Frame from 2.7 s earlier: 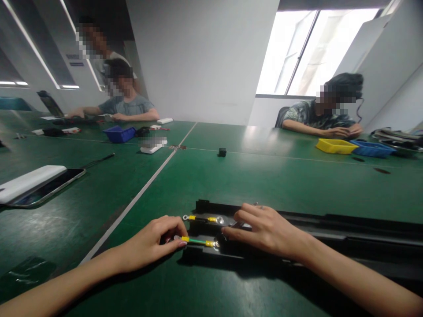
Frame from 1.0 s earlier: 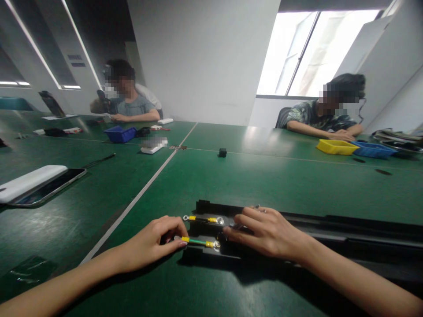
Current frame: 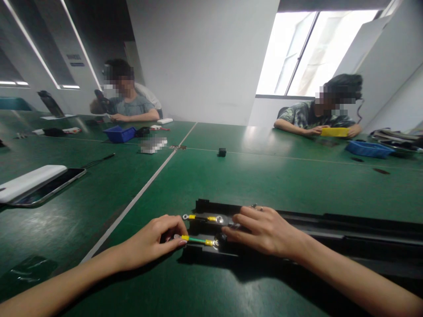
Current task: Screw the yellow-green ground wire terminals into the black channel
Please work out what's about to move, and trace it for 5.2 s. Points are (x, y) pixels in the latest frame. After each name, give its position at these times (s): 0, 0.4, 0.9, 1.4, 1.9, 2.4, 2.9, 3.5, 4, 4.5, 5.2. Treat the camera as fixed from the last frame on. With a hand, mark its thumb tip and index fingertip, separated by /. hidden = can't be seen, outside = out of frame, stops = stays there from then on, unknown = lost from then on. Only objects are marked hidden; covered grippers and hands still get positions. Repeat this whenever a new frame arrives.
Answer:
small dark screwdriver: (239, 226) (240, 227) (239, 227) (239, 227) (239, 227) (240, 227) (241, 226) (235, 230) (243, 226) (246, 221) (237, 219)
right hand: (235, 234)/(227, 230) (233, 235)/(228, 230) (232, 235)/(228, 230) (236, 233)/(228, 231) (233, 234)/(227, 231) (232, 235)/(228, 230) (234, 233)/(226, 226) (235, 230)/(231, 229) (239, 234)/(232, 213) (239, 223)/(236, 223) (230, 210)/(231, 223)

